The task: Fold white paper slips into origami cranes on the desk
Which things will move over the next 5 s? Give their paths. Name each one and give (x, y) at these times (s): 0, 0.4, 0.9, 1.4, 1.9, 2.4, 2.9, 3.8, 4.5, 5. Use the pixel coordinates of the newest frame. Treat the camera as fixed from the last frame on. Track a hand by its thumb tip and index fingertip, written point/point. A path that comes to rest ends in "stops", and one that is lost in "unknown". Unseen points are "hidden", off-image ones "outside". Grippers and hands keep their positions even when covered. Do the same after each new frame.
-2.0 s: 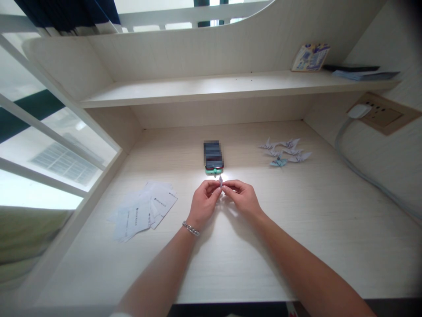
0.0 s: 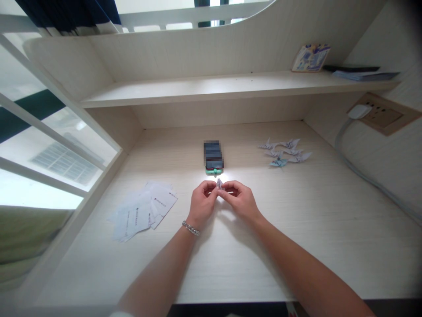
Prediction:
right hand: (220, 192)/(222, 188) (223, 189)/(221, 186) (224, 189)/(221, 187) (224, 189)/(223, 188) (223, 190)/(223, 191) (224, 190)/(225, 188) (225, 189)/(227, 189) (225, 188)/(227, 180) (226, 192)/(228, 183) (227, 191)/(230, 185)

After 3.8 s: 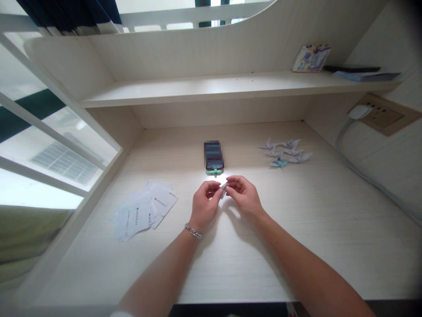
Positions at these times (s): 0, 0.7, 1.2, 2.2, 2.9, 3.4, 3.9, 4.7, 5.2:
left hand: (224, 191)/(222, 186) (221, 194)/(223, 187) (223, 195)/(222, 189) (220, 189)/(215, 183) (219, 188)/(218, 190) (219, 187)/(218, 191) (220, 190)/(218, 191) (216, 186)/(218, 191) (219, 189)/(217, 194)
right hand: (226, 188)/(227, 180) (227, 192)/(229, 183) (227, 191)/(231, 185) (222, 193)/(222, 191) (221, 194)/(221, 198) stops

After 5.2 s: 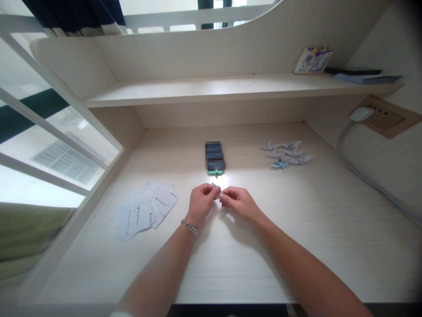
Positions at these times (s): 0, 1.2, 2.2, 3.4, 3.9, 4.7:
left hand: (220, 189)/(218, 195) (223, 189)/(228, 187) (224, 193)/(229, 196) (225, 192)/(228, 195) stops
right hand: (221, 196)/(220, 200) (225, 190)/(226, 187) (227, 191)/(225, 187) (228, 192)/(226, 189) (229, 193)/(227, 192) (229, 193)/(223, 193)

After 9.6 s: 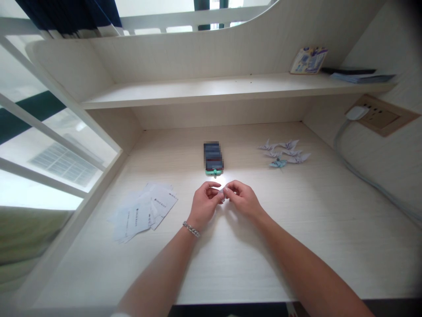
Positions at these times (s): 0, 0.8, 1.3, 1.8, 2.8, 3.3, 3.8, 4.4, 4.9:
left hand: (225, 194)/(220, 187) (225, 193)/(222, 191) (223, 191)/(222, 191) (220, 188)/(219, 189) (220, 190)/(217, 190) (219, 191)/(219, 188) (222, 193)/(222, 191) (223, 192)/(222, 203) (219, 186)/(222, 194)
right hand: (226, 189)/(224, 192) (225, 187)/(221, 186) (226, 187)/(223, 189) (228, 187)/(226, 188) (227, 188)/(225, 190) (225, 189)/(222, 191) (225, 194)/(227, 202) (224, 193)/(227, 203) (229, 185)/(228, 194)

